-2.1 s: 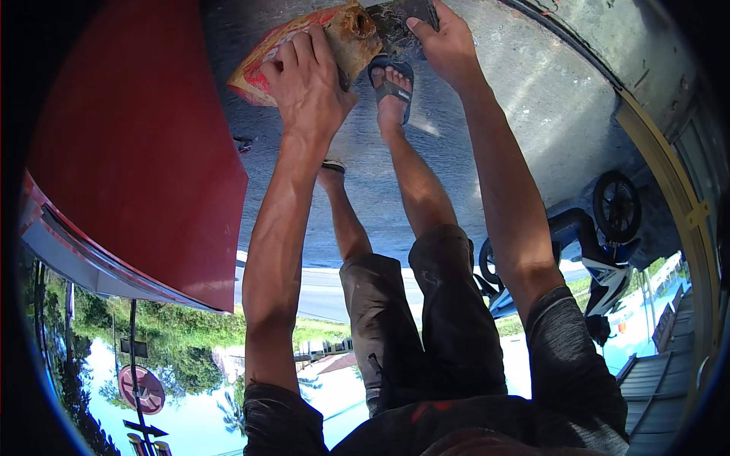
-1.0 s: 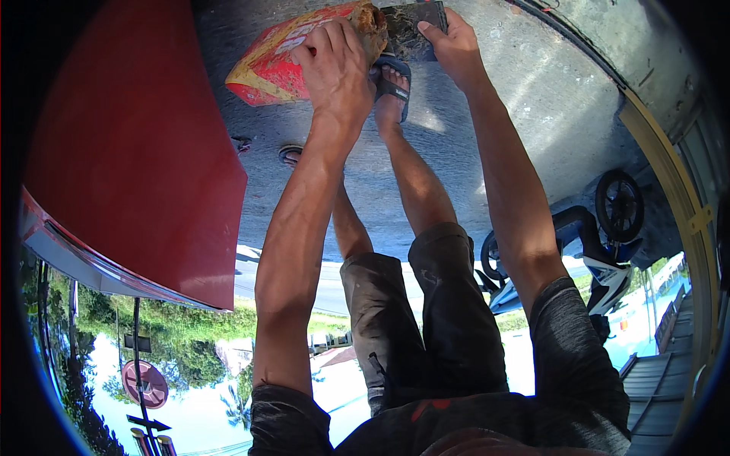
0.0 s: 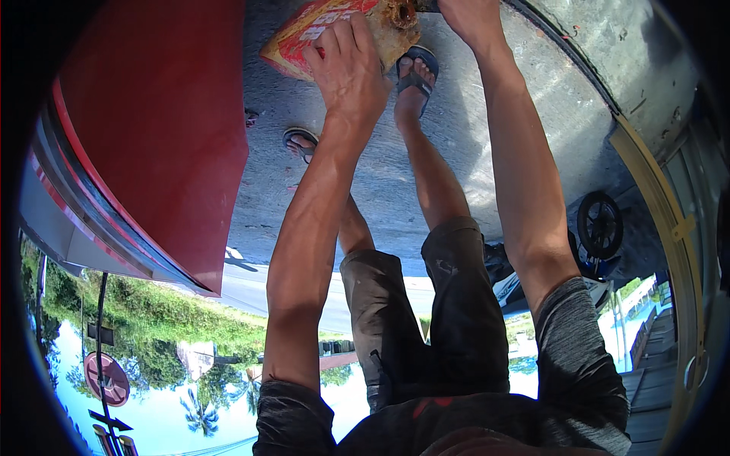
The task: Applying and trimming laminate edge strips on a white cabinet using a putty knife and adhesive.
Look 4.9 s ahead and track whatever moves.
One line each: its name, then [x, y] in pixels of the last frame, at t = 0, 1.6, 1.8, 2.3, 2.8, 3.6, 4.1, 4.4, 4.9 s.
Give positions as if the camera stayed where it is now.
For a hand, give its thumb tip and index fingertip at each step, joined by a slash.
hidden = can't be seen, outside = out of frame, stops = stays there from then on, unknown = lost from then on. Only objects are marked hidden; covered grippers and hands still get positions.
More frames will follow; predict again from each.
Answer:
red and yellow glue can: [333, 34] [296, 120] stops
dark flat glue scraper: [427, 6] [293, 205] [286, 203] [291, 217] [279, 256] [270, 222] [271, 237] [262, 231] [271, 256]
long dark laminate strip: hidden [167, 190] [167, 190] [195, 199] [222, 229] [236, 218] [240, 217] [246, 216] [237, 211]
left hand: [376, 65]/[360, 16] [247, 218]/[217, 215] [254, 216]/[225, 209] [254, 214]/[227, 205] [220, 207]/[212, 203] [221, 206]/[195, 175] [224, 203]/[200, 174] [226, 196]/[202, 172] [224, 201]/[197, 184]
right hand: outside [302, 217]/[293, 190] [288, 210]/[280, 184] [294, 218]/[292, 209] [297, 261]/[276, 256] [290, 236]/[264, 239] [293, 249]/[260, 251] [294, 238]/[244, 242] [288, 264]/[255, 258]

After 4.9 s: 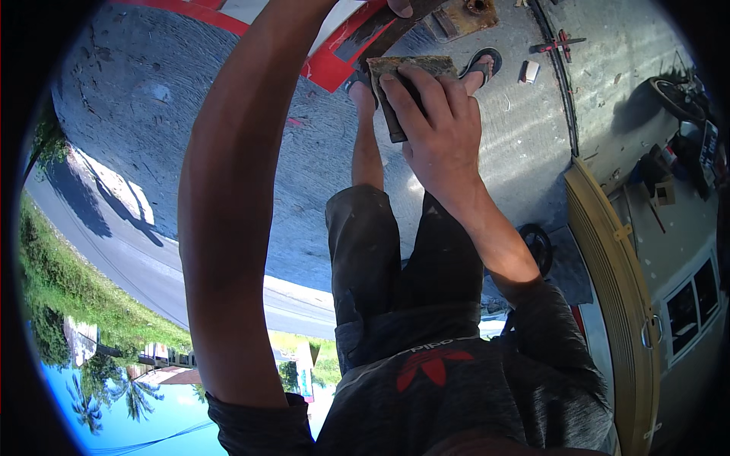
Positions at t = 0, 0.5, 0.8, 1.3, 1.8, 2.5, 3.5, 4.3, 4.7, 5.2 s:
dark flat glue scraper: [408, 89] [434, 90] [448, 87] [453, 89] [445, 94] [422, 103] [396, 120] [375, 110] [401, 131] [380, 95]
long dark laminate strip: [399, 27] outside outside [442, 3] stops
steel ruler: [363, 35] [363, 35] [363, 35] [363, 35] [363, 35] [373, 26] [346, 13] [355, 36] [369, 52] [376, 39]
left hand: [392, 11]/outside [407, 8]/outside outside outside [357, 60]/[349, 43] [328, 85]/[323, 66] [338, 48]/[345, 3] outside [349, 13]/[348, 9] [350, 18]/[349, 14]
right hand: [401, 116]/[386, 81] [439, 108]/[425, 82] [452, 101]/[444, 75] [456, 104]/[450, 76] [450, 109]/[442, 81] [426, 115]/[416, 88] [419, 128]/[389, 101] [392, 114]/[347, 77] [419, 145]/[393, 121] [381, 125]/[356, 102]

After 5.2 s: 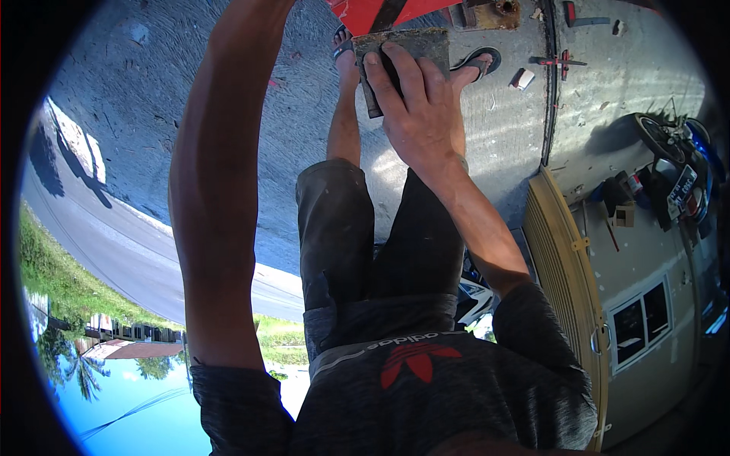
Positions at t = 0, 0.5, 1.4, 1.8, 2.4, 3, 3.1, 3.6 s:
dark flat glue scraper: [399, 63] [402, 44] [403, 50] [416, 22] [394, 20] [372, 73] [373, 69] [457, 120]
steel ruler: [390, 11] [367, 52] [374, 23] [367, 33] [369, 30] outside outside outside
right hand: [388, 94]/[374, 62] [397, 80]/[388, 37] [396, 88]/[372, 71] [412, 53]/[389, 20] [415, 54]/[406, 12] [383, 113]/[372, 75] [388, 104]/[374, 66] [466, 147]/[457, 111]

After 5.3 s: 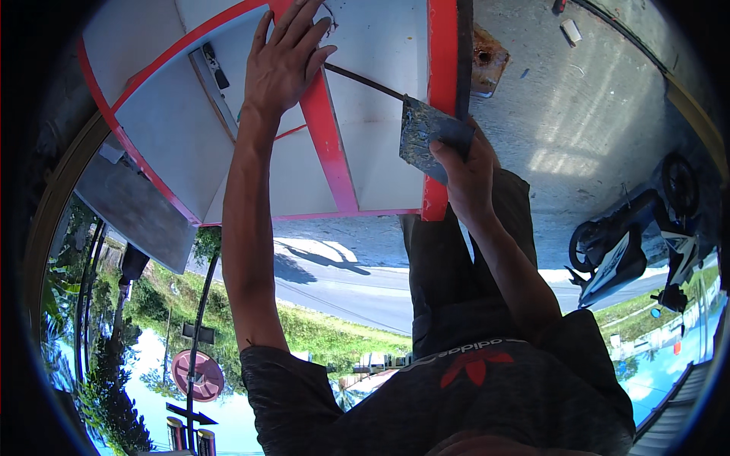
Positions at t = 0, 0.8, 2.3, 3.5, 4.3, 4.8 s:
dark flat glue scraper: [431, 137] [321, 20] [306, 14] [321, 24] [323, 10] [337, 27]
left hand: [343, 53]/[326, 24] [296, 141]/[332, 141] [308, 140]/[315, 143] [307, 139]/[315, 145] [307, 141]/[314, 144] [307, 141]/[320, 139]
right hand: [435, 143]/[430, 133] [315, 42]/[316, 28] [303, 42]/[309, 19] [329, 47]/[323, 29] [321, 30]/[318, 13] [341, 34]/[346, 46]

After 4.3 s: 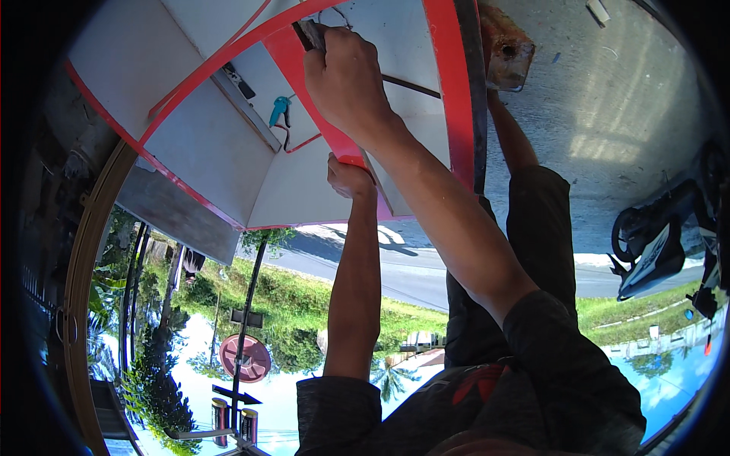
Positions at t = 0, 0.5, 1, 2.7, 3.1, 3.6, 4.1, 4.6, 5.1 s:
red and yellow glue can: [508, 52] [508, 52] [508, 52] [508, 52] [504, 59] [563, 82] [581, 78] [585, 82] [587, 83]
dark flat glue scraper: [310, 35] [329, 53] [343, 113] [586, 177] [579, 163] [578, 81] [559, 64] [559, 71] [560, 72]
left hand: [330, 152]/[340, 151] [330, 152]/[344, 147] [336, 148]/[346, 148] [543, 178]/[523, 150] [501, 70]/[443, 64] [516, 104]/[497, 64] [530, 97]/[529, 56] [532, 99]/[536, 60] [534, 98]/[538, 60]
right hand: [313, 58]/[307, 39] [334, 61]/[344, 69] [357, 125]/[344, 100] [597, 183]/[598, 171] [589, 163]/[592, 150] [587, 78]/[581, 73] [564, 61]/[562, 59] [565, 67]/[563, 67] [565, 67]/[564, 68]

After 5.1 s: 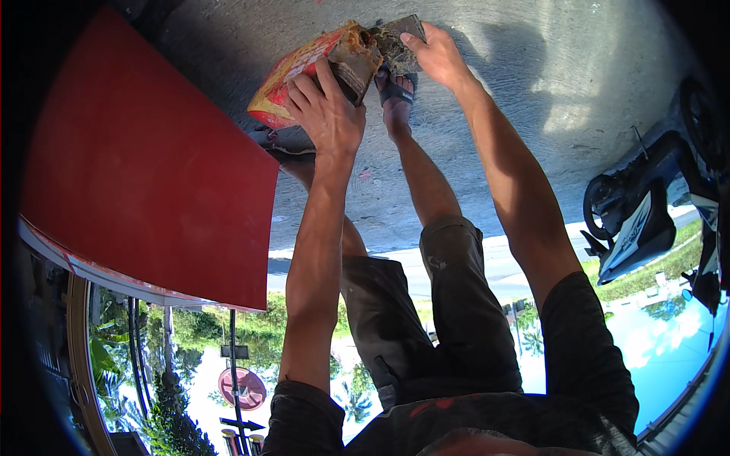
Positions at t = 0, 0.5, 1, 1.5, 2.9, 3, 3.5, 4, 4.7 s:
red and yellow glue can: [317, 74] [311, 77] [306, 82] [305, 93] [325, 56] stops
dark flat glue scraper: [399, 44] [396, 44] [378, 30] [328, 27] [412, 153] [337, 211] [162, 290] [139, 249] [149, 250]
left hand: [355, 104]/[320, 57] [355, 107]/[316, 62] [356, 109]/[309, 70] [352, 121]/[296, 94] [401, 295]/[394, 259] [319, 326]/[308, 308] [187, 257]/[180, 250] [204, 251]/[200, 247] [209, 255]/[206, 251]
right hand: [400, 34]/[409, 35] [399, 34]/[408, 33] [387, 20]/[391, 16] [336, 19]/[340, 14] [423, 164]/[409, 110] [351, 225]/[334, 176] [161, 294]/[152, 278] [145, 260]/[139, 240] [152, 257]/[156, 249]

